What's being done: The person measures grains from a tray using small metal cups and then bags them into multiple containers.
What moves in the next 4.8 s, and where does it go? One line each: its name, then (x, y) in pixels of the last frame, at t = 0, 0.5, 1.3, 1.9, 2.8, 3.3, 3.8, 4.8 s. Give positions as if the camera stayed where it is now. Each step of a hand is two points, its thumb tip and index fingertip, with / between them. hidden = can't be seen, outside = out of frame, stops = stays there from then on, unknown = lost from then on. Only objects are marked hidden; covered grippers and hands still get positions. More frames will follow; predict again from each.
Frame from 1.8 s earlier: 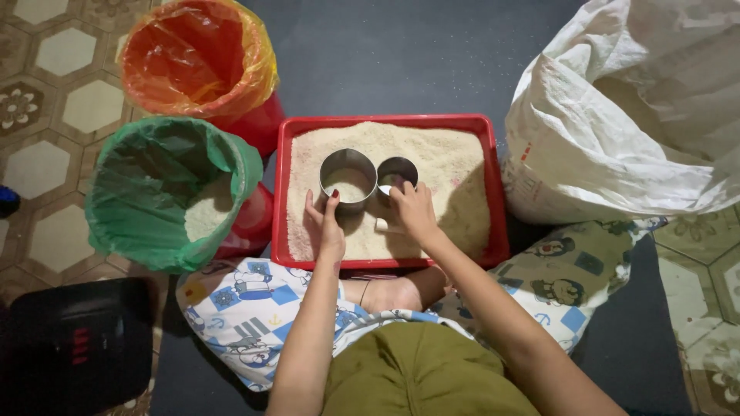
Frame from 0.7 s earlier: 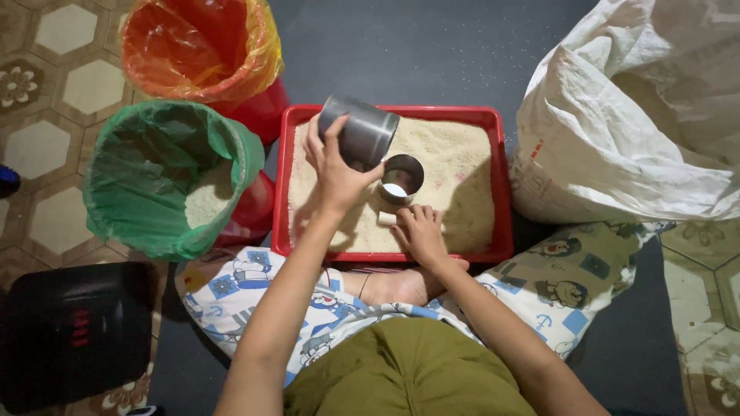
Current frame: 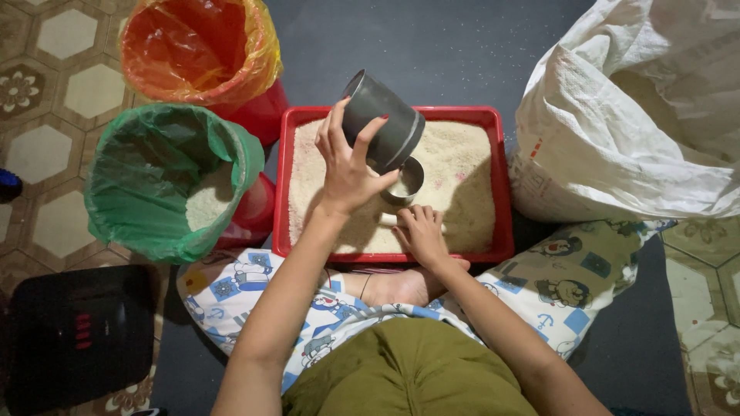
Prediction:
large gray metal cup: (382, 120) (364, 107) (326, 182) (322, 182) (322, 182) (322, 182) (337, 196) (330, 183)
small steel cup: (404, 181) (404, 181) (404, 181) (404, 181) (394, 179) (352, 174) (231, 117) (415, 148)
short white pipe: (399, 220) (399, 219) (408, 163) (411, 184) (415, 215) (389, 227) stops
left hand: (396, 163)/(385, 117) (388, 153)/(368, 107) (358, 202)/(321, 169) (418, 183)/(391, 144) (417, 194)/(382, 158) (394, 193)/(332, 161) (329, 198)/(311, 185) (365, 202)/(312, 175)
right hand: (395, 231)/(399, 216) (397, 233)/(395, 217) (385, 165)/(381, 154) (394, 236)/(393, 223) (403, 219)/(414, 208) (357, 211)/(375, 134) (228, 125)/(183, 112) (407, 157)/(430, 128)

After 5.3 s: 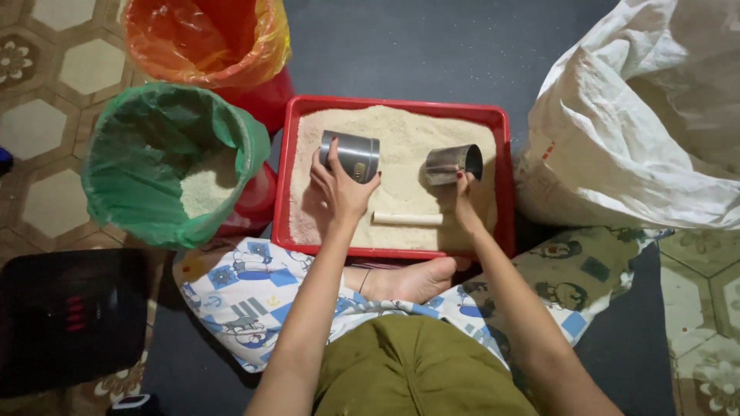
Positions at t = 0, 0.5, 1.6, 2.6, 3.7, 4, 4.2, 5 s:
large gray metal cup: (349, 157) (367, 156) (347, 163) (385, 132) (328, 175) stops
small steel cup: (453, 164) (428, 172) (407, 170) (408, 178) (408, 178) (408, 178) (408, 178) (405, 186)
short white pipe: (408, 218) (408, 218) (408, 218) (408, 218) (425, 141) (431, 160) (428, 178) (395, 226)
left hand: (382, 177)/(337, 139) (381, 166)/(329, 149) (339, 166)/(311, 169) (403, 172)/(395, 135) (358, 194)/(318, 163) stops
right hand: (457, 171)/(459, 178) (442, 178)/(436, 177) (399, 196)/(402, 186) (394, 226)/(393, 212) (400, 148)/(396, 134) (405, 166)/(399, 150) (403, 185)/(396, 168) (401, 209)/(413, 193)

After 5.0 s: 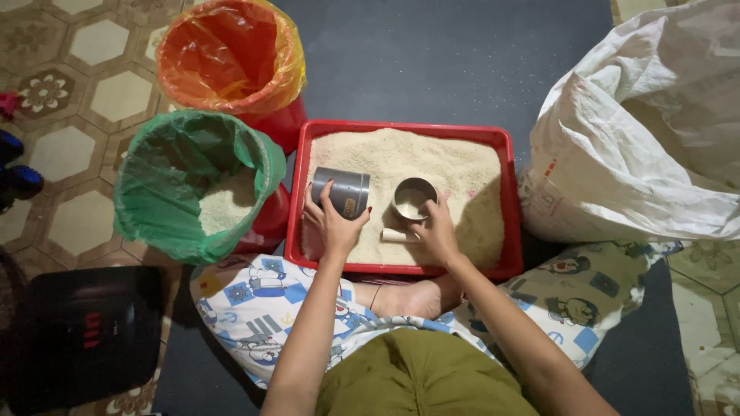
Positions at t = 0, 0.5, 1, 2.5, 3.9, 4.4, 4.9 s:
large gray metal cup: (341, 192) (348, 199) (343, 174) (342, 191) (360, 182) (362, 184) (364, 169)
small steel cup: (413, 201) (343, 151) (263, 145) (417, 190) (408, 194) stops
left hand: (372, 211)/(333, 181) (371, 212)/(334, 186) (375, 214)/(331, 188) (372, 211)/(333, 181) (346, 185)/(330, 187) (346, 185)/(330, 188) (361, 181)/(324, 169)
right hand: (410, 225)/(421, 210) (342, 167)/(375, 154) (251, 180)/(216, 158) (423, 205)/(426, 203) (406, 209)/(412, 208) (401, 236)/(414, 220) (400, 246)/(403, 229)

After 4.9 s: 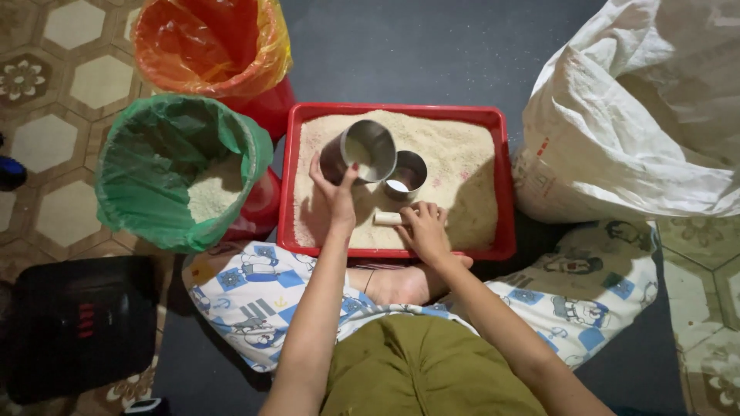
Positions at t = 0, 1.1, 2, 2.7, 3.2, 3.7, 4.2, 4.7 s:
large gray metal cup: (360, 154) (344, 161) (343, 177) (341, 178) stops
small steel cup: (405, 176) (405, 176) (405, 176) (409, 182) (370, 141) (254, 131) (185, 91) (358, 117)
short white pipe: (399, 218) (421, 205) (422, 203) (392, 227) stops
left hand: (357, 165)/(320, 154) (378, 182)/(341, 158) (372, 197)/(337, 167) (372, 199)/(336, 168) (367, 201)/(337, 170) stops
right hand: (397, 231)/(400, 214) (406, 214)/(403, 197) (403, 210)/(398, 194) (405, 213)/(414, 191) (360, 160)/(387, 147) (240, 168)/(200, 149) (190, 126)/(144, 117) (360, 131)/(375, 111)

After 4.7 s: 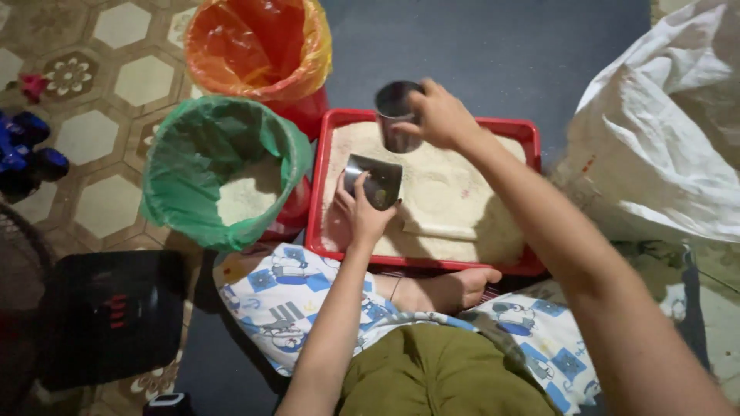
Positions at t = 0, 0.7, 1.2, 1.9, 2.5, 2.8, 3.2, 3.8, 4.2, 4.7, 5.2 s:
large gray metal cup: (373, 181) (404, 173) (386, 175) (400, 150) (420, 131) (360, 166) (369, 179) stops
small steel cup: (400, 116) (463, 183) (457, 169) (438, 186) (438, 186) (438, 186) (438, 186) (438, 186) (425, 177) (394, 113) (286, 94)
short white pipe: (439, 231) (439, 231) (439, 231) (439, 231) (433, 223) (454, 209) (443, 167) (433, 227) stops
left hand: (400, 204)/(369, 171) (430, 189)/(392, 152) (371, 168)/(350, 175) (421, 178)/(382, 136) (434, 171)/(412, 126) (390, 186)/(348, 153) (394, 205)/(359, 167) stops
right hand: (399, 130)/(415, 111) (474, 180)/(481, 184) (451, 184)/(455, 184) (427, 232)/(434, 212) (428, 234)/(427, 218) (435, 217)/(431, 201) (431, 173)/(423, 159) (434, 210)/(465, 172) (406, 198)/(440, 156) (386, 148)/(406, 84) (312, 121)/(251, 90)

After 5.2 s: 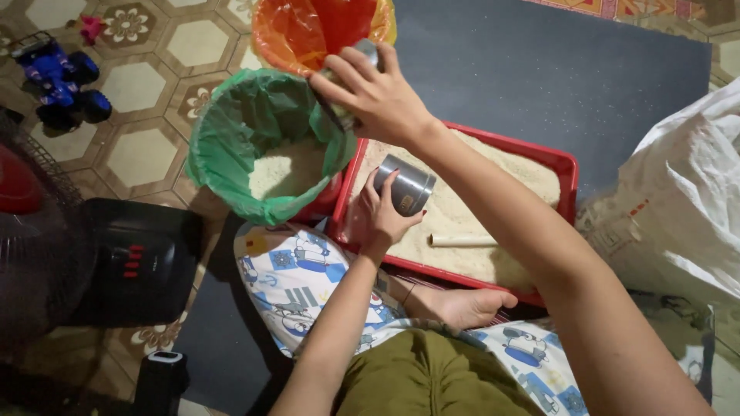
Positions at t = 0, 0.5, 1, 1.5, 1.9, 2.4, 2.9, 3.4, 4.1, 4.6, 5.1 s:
large gray metal cup: (405, 185) (402, 189) (402, 190) (406, 183) (402, 168) (443, 184) (407, 174) (412, 176) (428, 162) (468, 146) (401, 164)
small steel cup: (349, 83) (311, 88) (352, 102) (490, 181) (516, 200) (501, 202) (479, 203) (470, 196) (477, 199) stops
short white pipe: (462, 240) (462, 240) (462, 240) (462, 240) (462, 240) (462, 240) (462, 240) (462, 240) (458, 239) (461, 238) (489, 215)
left hand: (422, 216)/(399, 171) (422, 216)/(398, 171) (422, 215)/(398, 171) (429, 212)/(403, 168) (428, 192)/(404, 161) (464, 203)/(431, 163) (395, 173)/(371, 173) (400, 178)/(374, 176) (450, 183)/(411, 149) (476, 190)/(480, 156) (428, 190)/(402, 161)
right hand: (362, 115)/(313, 75) (333, 106)/(273, 101) (349, 134)/(312, 95) (476, 197)/(501, 171) (517, 212)/(523, 221) (504, 212)/(508, 210) (469, 234)/(471, 225) (457, 211)/(460, 214) (450, 251)/(454, 234) (449, 248)/(453, 233) (471, 225)/(477, 212)

